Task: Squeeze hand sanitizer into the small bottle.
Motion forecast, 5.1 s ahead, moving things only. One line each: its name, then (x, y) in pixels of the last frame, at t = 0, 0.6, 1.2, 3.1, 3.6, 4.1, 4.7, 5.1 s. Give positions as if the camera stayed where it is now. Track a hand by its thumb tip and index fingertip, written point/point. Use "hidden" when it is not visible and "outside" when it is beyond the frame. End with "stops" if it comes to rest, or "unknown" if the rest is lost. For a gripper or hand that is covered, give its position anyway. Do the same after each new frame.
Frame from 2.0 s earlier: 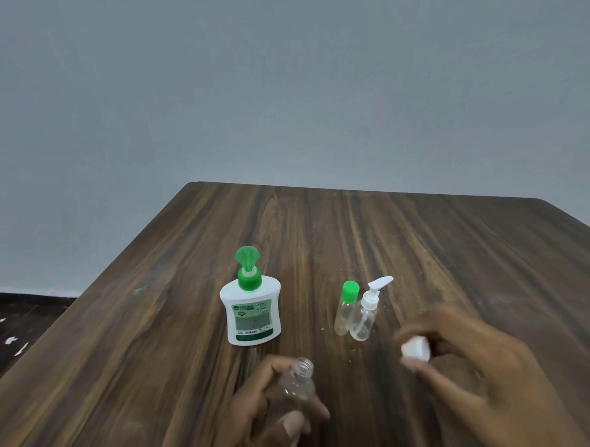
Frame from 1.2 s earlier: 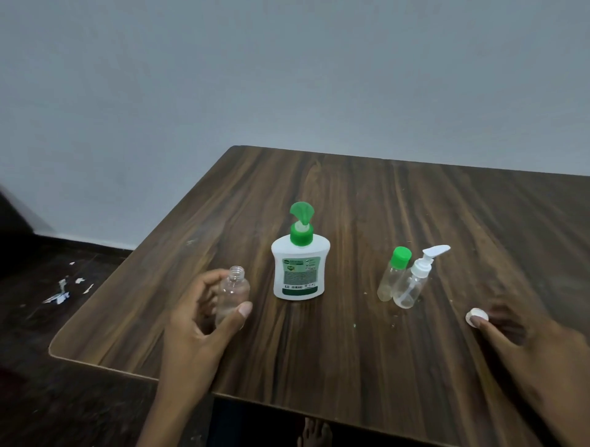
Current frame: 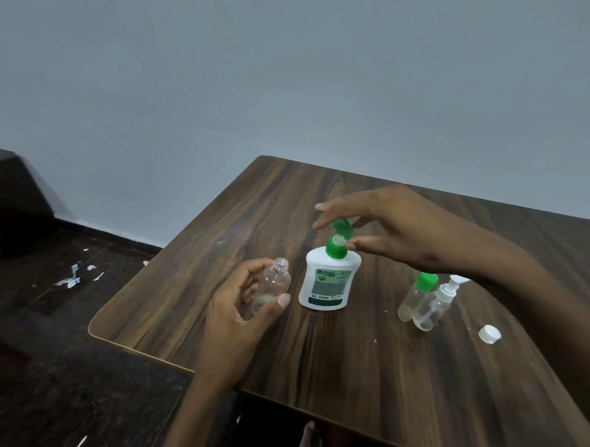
small clear plastic bottle: (272, 286) (297, 276) (292, 250) hidden (299, 251) stops
left hand: (285, 295)/(275, 266) (309, 287)/(302, 260) (309, 259)/(296, 231) unknown
right hand: (344, 247)/(317, 226) (320, 235)/(327, 233) (327, 173)/(318, 191) (333, 196)/(325, 211) (335, 200)/(328, 216) (333, 199)/(333, 213) (336, 197)/(335, 211) (336, 193)/(334, 208)

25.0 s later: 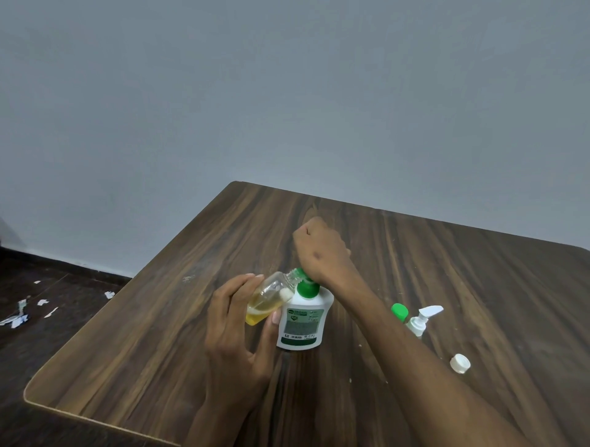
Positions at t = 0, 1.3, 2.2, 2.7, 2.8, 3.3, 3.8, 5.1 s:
right hand: (304, 231)/(299, 244) (308, 225)/(300, 238) stops

